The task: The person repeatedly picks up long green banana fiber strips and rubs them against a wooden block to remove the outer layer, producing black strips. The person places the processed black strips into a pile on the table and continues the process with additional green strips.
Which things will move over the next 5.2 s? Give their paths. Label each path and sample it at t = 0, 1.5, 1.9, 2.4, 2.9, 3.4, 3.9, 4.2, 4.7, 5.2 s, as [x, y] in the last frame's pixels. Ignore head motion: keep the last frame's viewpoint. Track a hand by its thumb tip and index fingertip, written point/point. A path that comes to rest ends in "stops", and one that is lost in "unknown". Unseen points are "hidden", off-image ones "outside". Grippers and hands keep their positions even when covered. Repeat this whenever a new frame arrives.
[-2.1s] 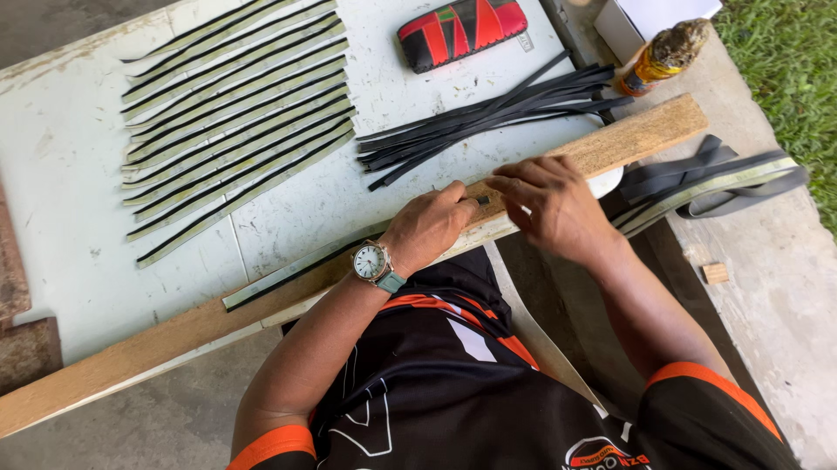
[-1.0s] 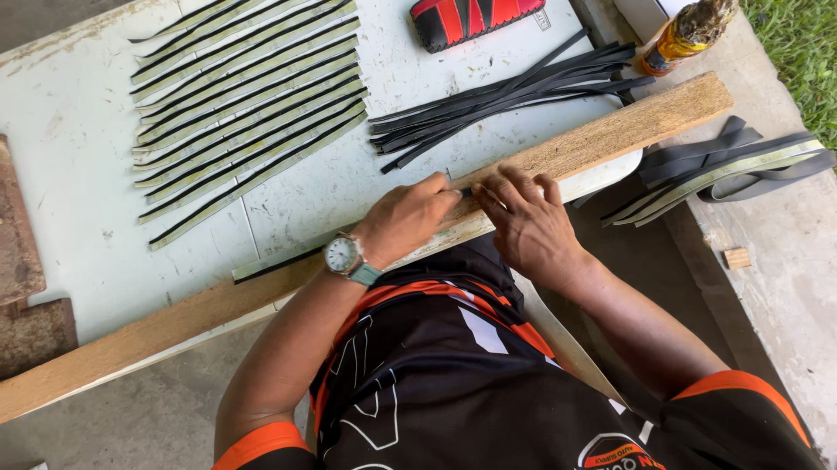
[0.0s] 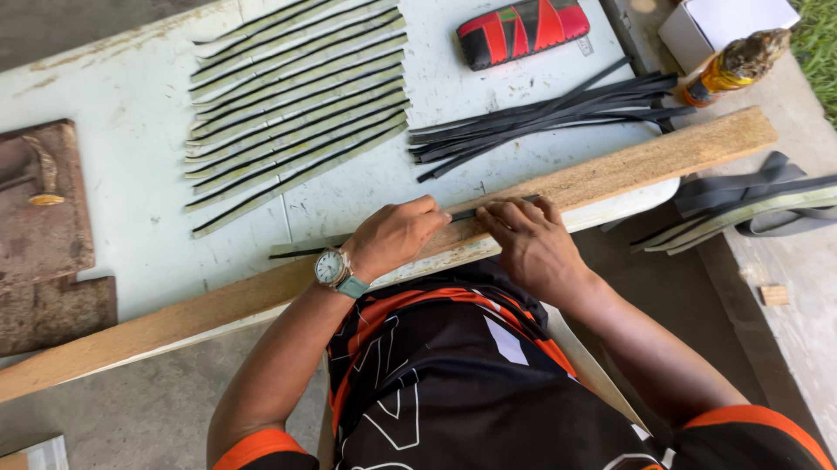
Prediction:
long green and black strip: [405, 225] [411, 224] [411, 223] [412, 219] [404, 225] [409, 223] [409, 229] [460, 211] [487, 206] [502, 205]
left hand: [442, 225]/[446, 218] [426, 225]/[439, 216] [425, 226]/[436, 215] [424, 229]/[435, 215] [425, 234]/[434, 223] [422, 232]/[435, 218] [425, 234]/[431, 222] [473, 217]/[479, 206] [497, 210]/[496, 211] [488, 213]/[500, 205]
right hand: [504, 243]/[478, 206] [541, 230]/[538, 188] [544, 223]/[545, 181] [498, 236]/[487, 201] [436, 244]/[432, 201] [531, 221]/[524, 187] [528, 211]/[524, 201] [591, 183]/[582, 174] [548, 233]/[532, 195] [559, 229]/[533, 194]

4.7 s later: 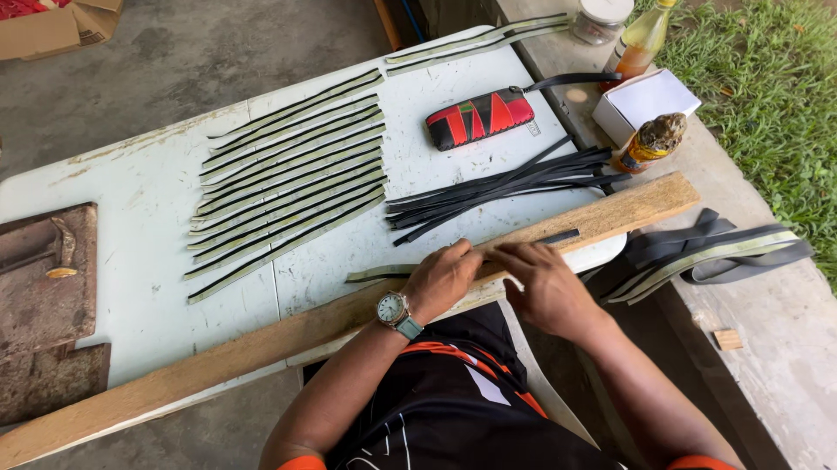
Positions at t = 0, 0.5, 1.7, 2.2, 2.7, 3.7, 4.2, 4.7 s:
left hand: [474, 264]/[473, 266] [464, 266]/[474, 259] [439, 274]/[448, 266] [440, 275]/[438, 277] [446, 273]/[445, 272] [452, 284]/[453, 262] [448, 281]/[453, 268] [443, 279]/[455, 273]
right hand: [515, 281]/[498, 249] [526, 278]/[500, 247] [507, 289]/[479, 252] [491, 285]/[461, 256] [522, 277]/[488, 245] [590, 272]/[565, 223] [562, 265]/[563, 215] [509, 279]/[500, 242]

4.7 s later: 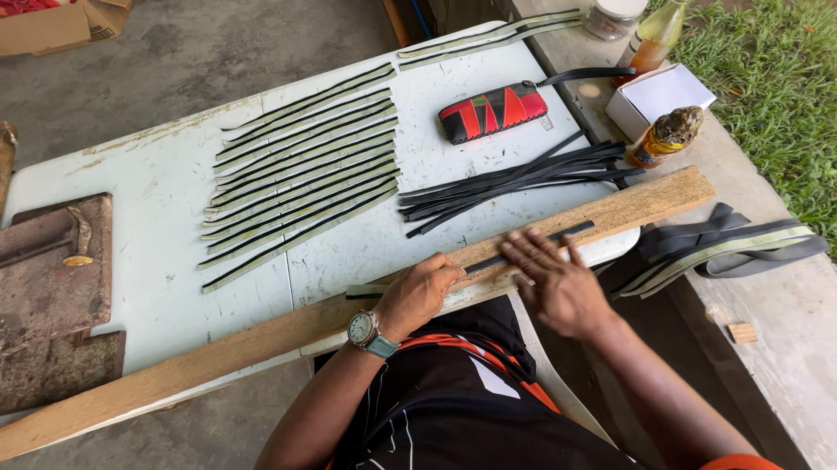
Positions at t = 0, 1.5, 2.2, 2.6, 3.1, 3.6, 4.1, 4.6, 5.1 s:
left hand: [449, 278]/[462, 272] [451, 281]/[462, 271] [451, 282]/[463, 271] [449, 283]/[463, 271] [443, 285]/[452, 275] [434, 286]/[443, 279] stops
right hand: [516, 278]/[506, 240] [482, 285]/[472, 249] [549, 261]/[544, 229] [557, 250]/[560, 216] [496, 287]/[469, 257] [489, 295]/[460, 267] [481, 297]/[453, 269] [499, 292]/[467, 264] [596, 247]/[580, 226]

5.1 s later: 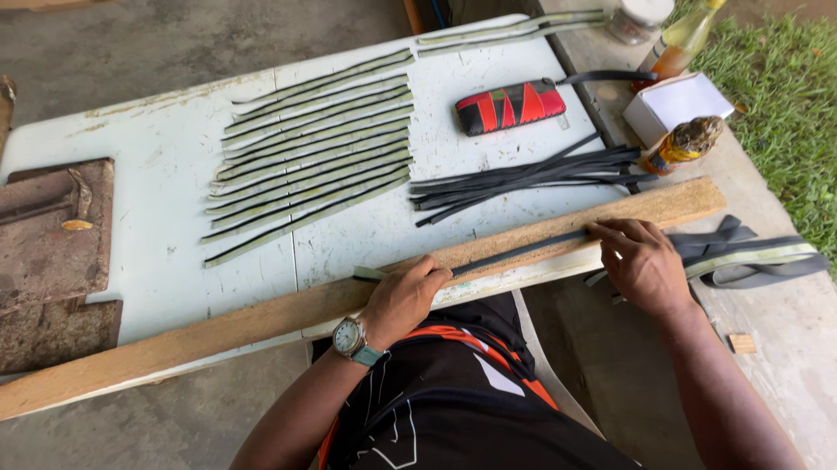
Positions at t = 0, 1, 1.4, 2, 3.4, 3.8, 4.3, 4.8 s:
long green and black strip: [484, 262] [517, 248] [521, 248] [529, 245] [530, 245] [532, 245] [533, 246] [538, 241]
left hand: [436, 281]/[448, 273] [462, 267]/[474, 261] [458, 268]/[470, 259] [438, 270]/[442, 267] [413, 276]/[424, 270] [403, 281]/[408, 274] [399, 279]/[404, 274] [412, 314]/[400, 255]
right hand: [604, 246]/[590, 224] [531, 279]/[501, 246] [520, 282]/[488, 249] [503, 291]/[471, 256] [456, 285]/[433, 256] [456, 286]/[425, 263] [451, 286]/[414, 266] [433, 296]/[414, 259]

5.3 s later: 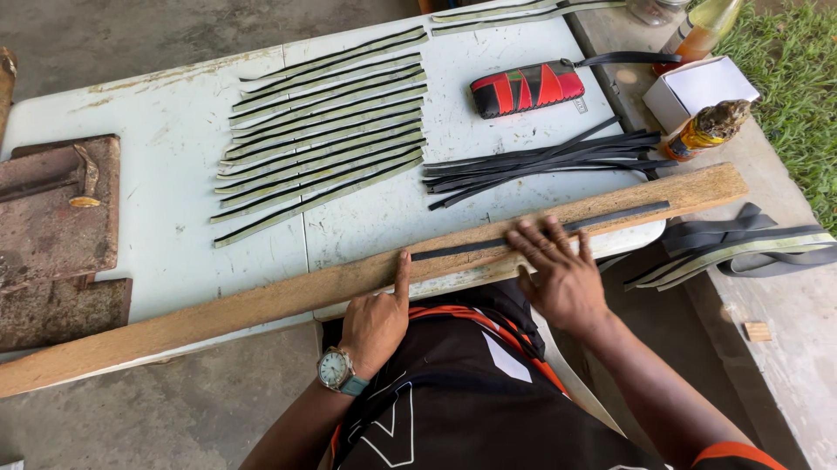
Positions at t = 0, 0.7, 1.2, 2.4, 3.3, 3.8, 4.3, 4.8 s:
long green and black strip: [536, 234] [546, 229] [545, 228] [544, 230] [539, 227] [531, 224] [531, 239] [541, 159]
left hand: [391, 300]/[395, 250] [522, 290]/[512, 223] [442, 289]/[427, 237] [414, 299]/[398, 246] [416, 303]/[404, 246] [407, 303]/[397, 246] [414, 265]/[411, 247] [424, 189]/[420, 190]
right hand: [520, 269]/[511, 229] [539, 266]/[530, 223] [540, 261]/[530, 223] [531, 273]/[532, 222] [488, 273]/[479, 232] [611, 235]/[604, 195] [661, 223]/[655, 210] [692, 132]/[683, 126]

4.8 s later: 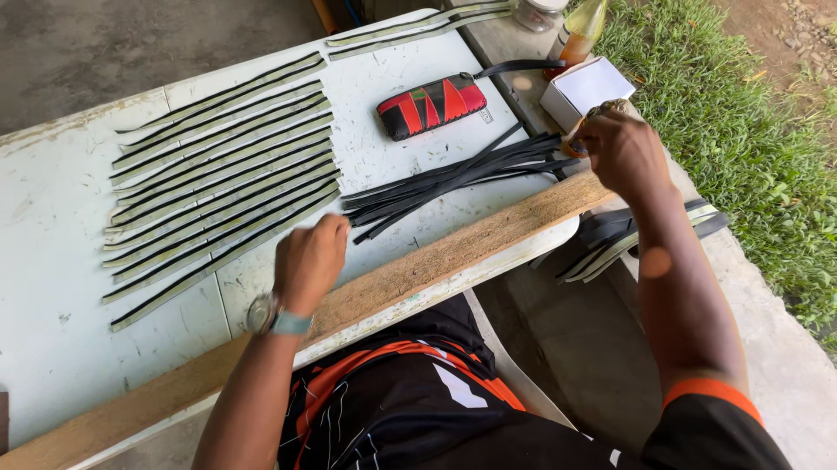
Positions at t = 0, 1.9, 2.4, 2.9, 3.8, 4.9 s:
green strip with black stripe: [421, 35] [421, 35] [421, 35] [422, 52] [369, 70] [425, 282]
green strip with black stripe: [418, 25] [418, 25] [418, 25] [423, 39] [416, 93] [416, 93]
left hand: [347, 227]/[344, 227] [365, 294]/[356, 291] unknown
right hand: [585, 138]/[577, 133] [392, 145]/[378, 125] [376, 87]/[364, 58] [373, 90]/[359, 90] [334, 72]/[314, 44] [503, 246]/[498, 241]

